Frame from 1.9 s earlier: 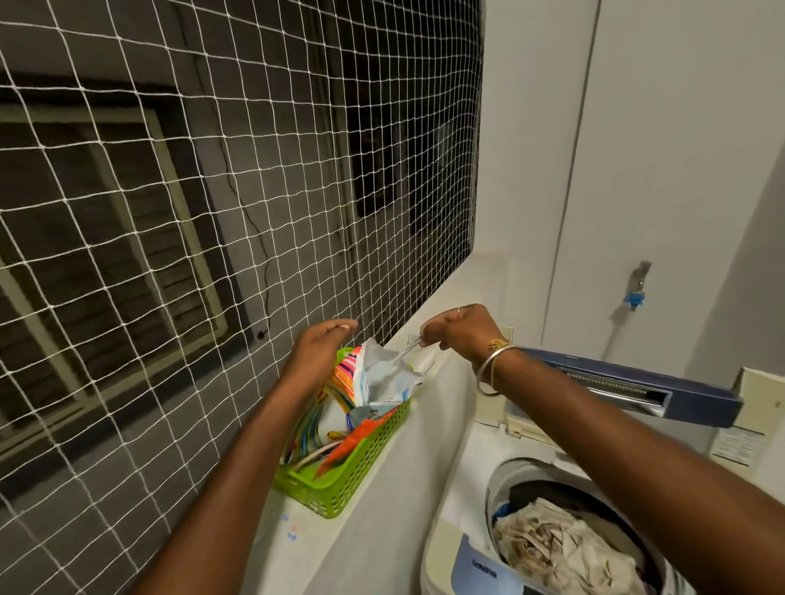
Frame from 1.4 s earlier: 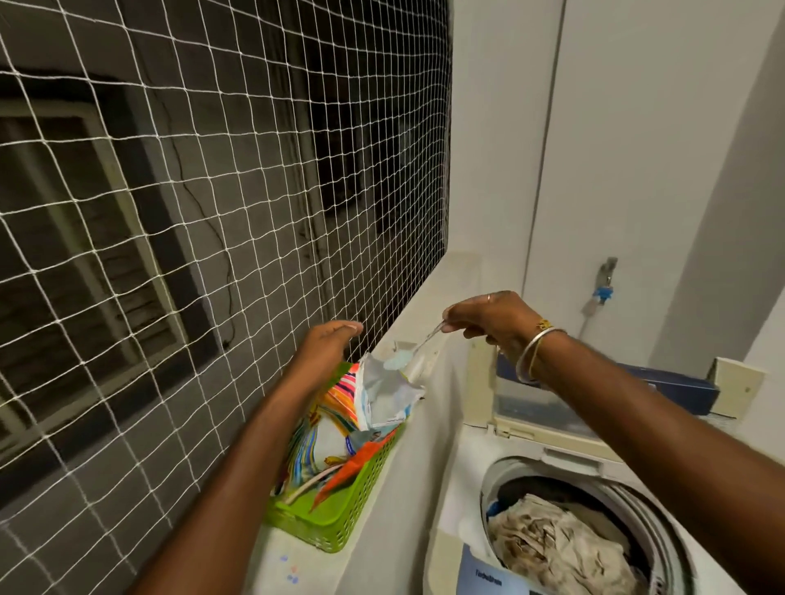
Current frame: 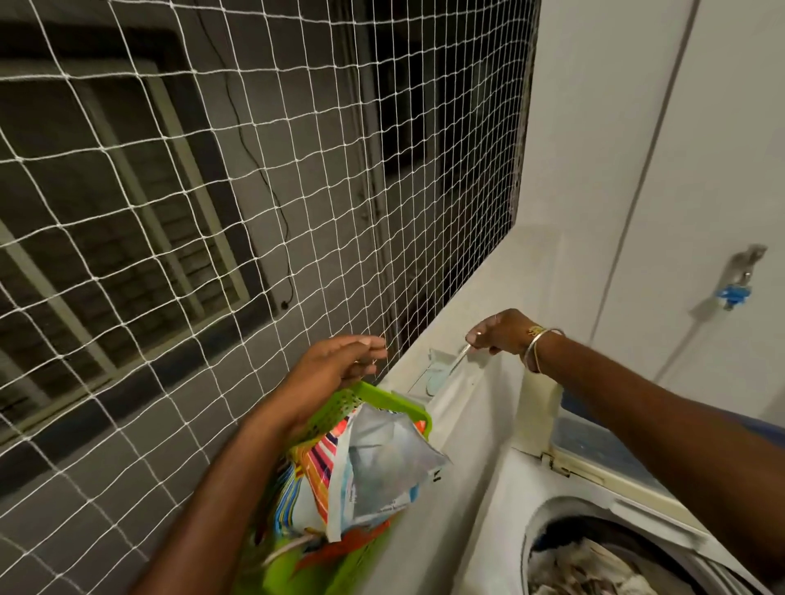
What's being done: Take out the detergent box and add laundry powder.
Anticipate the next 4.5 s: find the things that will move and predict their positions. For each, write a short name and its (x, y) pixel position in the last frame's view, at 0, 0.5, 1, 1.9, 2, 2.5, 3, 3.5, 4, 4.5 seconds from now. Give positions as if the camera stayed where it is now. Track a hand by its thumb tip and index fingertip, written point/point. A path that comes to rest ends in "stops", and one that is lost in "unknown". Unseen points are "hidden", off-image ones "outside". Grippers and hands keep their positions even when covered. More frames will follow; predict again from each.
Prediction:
metal spoon: (454, 363) (456, 356) (462, 340) (429, 388) (423, 396) (392, 441) (422, 409) (449, 338) (450, 357) (457, 356)
left hand: (364, 346)/(384, 344) (366, 341)/(381, 337) (368, 343)/(390, 352) (359, 363)/(386, 372) (358, 365)/(385, 374) (353, 358)/(382, 369) (368, 346)/(394, 356) (359, 338)/(382, 346) (349, 341)/(371, 345) (355, 342)/(378, 346)
right hand: (470, 342)/(470, 340) (479, 335)/(469, 336) (496, 319)/(491, 316) (367, 445)/(363, 438) (356, 460)/(352, 455) (415, 419)/(408, 416) (471, 368)/(465, 370) (486, 311)/(480, 312) (475, 334)/(474, 337) (483, 327)/(472, 330)

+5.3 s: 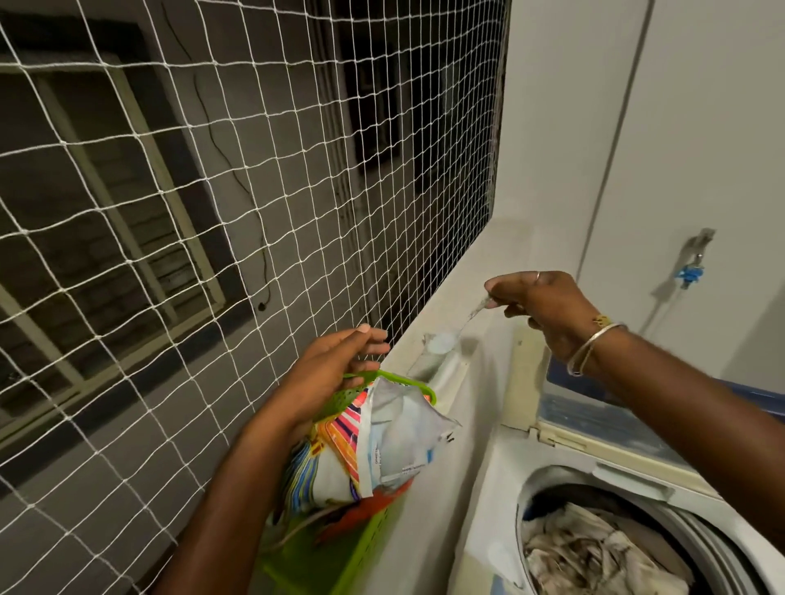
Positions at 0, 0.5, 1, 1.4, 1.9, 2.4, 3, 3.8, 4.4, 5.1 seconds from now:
metal spoon: (462, 326) (406, 404) (401, 455) (401, 455) (401, 455) (401, 455) hidden hidden hidden hidden
white detergent drawer: (434, 366) (434, 366) (434, 366) (434, 366) (434, 366) (468, 334) (440, 360) (510, 380) (624, 456) (678, 516)
left hand: (367, 327)/(389, 335) (369, 333)/(391, 342) (378, 334)/(399, 339) (431, 317)/(435, 323) (441, 347)/(433, 347) (477, 344)/(429, 336) (452, 380)/(401, 380) (479, 376)/(464, 367) (575, 441)/(574, 436) (634, 490)/(627, 472)
right hand: (495, 289)/(487, 288) (422, 382)/(420, 385) (439, 364)/(445, 372) (470, 356)/(473, 362) (472, 337)/(477, 332) (462, 334)/(464, 327) (452, 349)/(450, 338) (539, 364)/(537, 360) (673, 456)/(677, 465) (714, 527)/(711, 524)

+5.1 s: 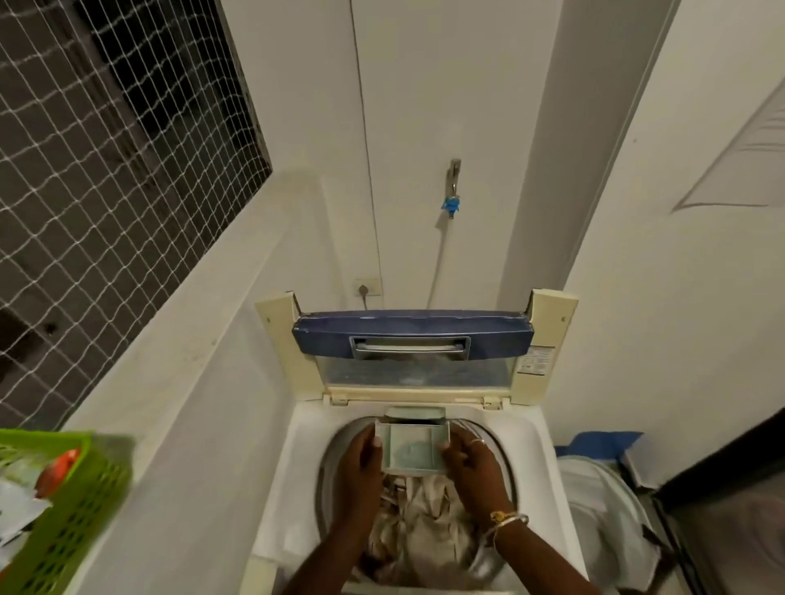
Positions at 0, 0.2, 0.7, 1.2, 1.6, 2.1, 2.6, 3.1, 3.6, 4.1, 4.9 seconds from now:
white detergent drawer: (413, 448) (413, 454) (414, 443) (416, 433) (416, 432) (416, 433) (416, 433) (416, 433) (416, 432) (417, 430) (415, 425)
left hand: (376, 440)/(375, 423) (381, 441)/(379, 428) (385, 429)/(386, 428) (386, 422)/(389, 423) (386, 419)/(388, 416) (385, 417)/(386, 415) (385, 416)/(387, 414) (385, 417)/(389, 417) (386, 417)/(387, 412) (385, 415)/(388, 411) (388, 406)/(388, 411)
right hand: (442, 444)/(441, 443) (447, 452)/(442, 441) (437, 433)/(435, 434) (439, 423)/(438, 418) (440, 420)/(437, 415) (440, 420)/(436, 424) (440, 417)/(438, 427) (438, 414)/(435, 425) (440, 412)/(439, 423) stops

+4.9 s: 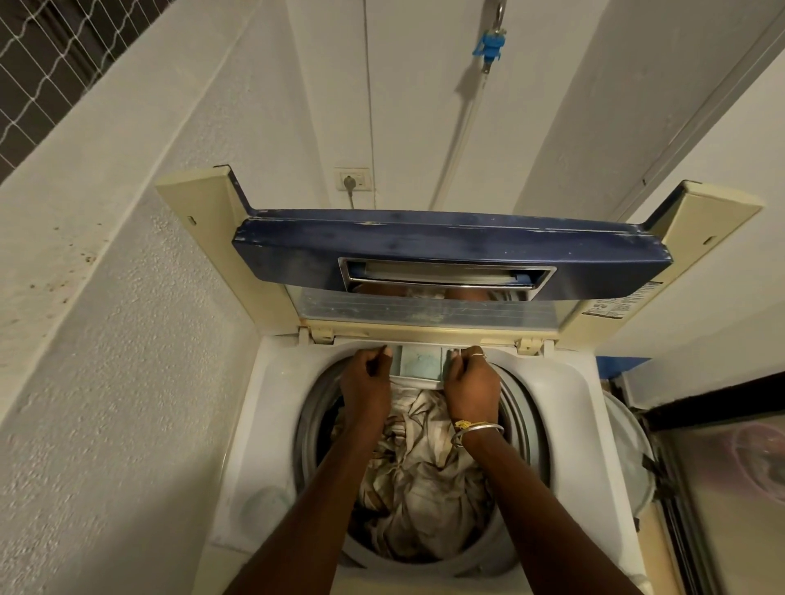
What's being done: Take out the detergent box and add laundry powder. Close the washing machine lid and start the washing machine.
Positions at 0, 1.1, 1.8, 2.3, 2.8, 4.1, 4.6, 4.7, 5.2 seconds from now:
left hand: (390, 347)/(389, 352) (395, 365)/(395, 377) (393, 359)/(396, 361) (401, 354)/(391, 349) (401, 362)/(391, 357) (418, 408)/(418, 391) (423, 434)/(421, 400) (422, 443)/(421, 404) (395, 432)/(399, 383)
right hand: (458, 352)/(457, 363) (448, 374)/(464, 369) (444, 360)/(461, 366) (445, 356)/(466, 360) (446, 354)/(461, 366) (459, 399)/(457, 381) (458, 442)/(455, 406) (457, 455)/(443, 416) (520, 437)/(514, 373)

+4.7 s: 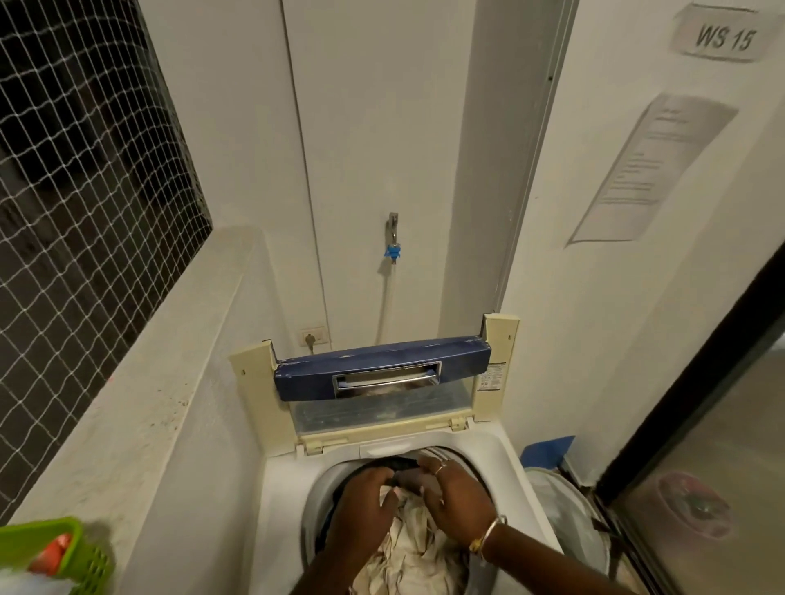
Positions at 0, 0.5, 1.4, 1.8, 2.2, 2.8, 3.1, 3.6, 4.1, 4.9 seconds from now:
left hand: (396, 487)/(391, 464) (377, 474)/(375, 445) (389, 510)/(374, 468) (391, 502)/(377, 464) (473, 487)/(463, 452) (564, 469)/(552, 445) (571, 470)/(560, 450) (559, 465)/(545, 444) (459, 518)/(445, 488) (375, 573)/(358, 525)
right hand: (417, 484)/(405, 465) (451, 464)/(439, 426) (482, 481)/(476, 443) (474, 487)/(472, 451) (551, 489)/(553, 464) (641, 477)/(637, 459) (639, 476)/(634, 459) (611, 467)/(607, 449) (534, 494)/(532, 465) (468, 564)/(460, 505)

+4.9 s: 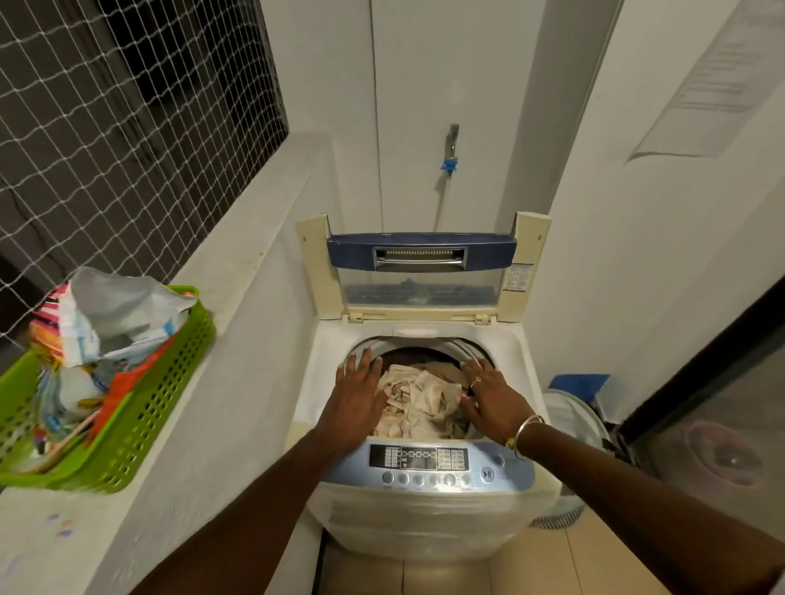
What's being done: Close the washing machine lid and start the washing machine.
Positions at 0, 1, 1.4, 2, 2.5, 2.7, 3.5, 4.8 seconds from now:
blue and cream washing machine lid: (421, 269) (421, 269) (420, 268) (421, 278) (420, 319) (421, 338) (420, 356) (420, 359)
left hand: (386, 386)/(379, 356) (403, 286)/(414, 258) (403, 284)/(416, 255) (415, 279)/(413, 282) (413, 347)/(409, 355) (408, 378)/(405, 383) (408, 422)/(406, 428) (398, 474)/(402, 447)
right hand: (457, 390)/(463, 360) (440, 288)/(427, 256) (441, 287)/(428, 258) (434, 288)/(432, 283) (428, 343)/(433, 352) (434, 373)/(438, 378) (429, 426)/(436, 427) (441, 450)/(443, 433)

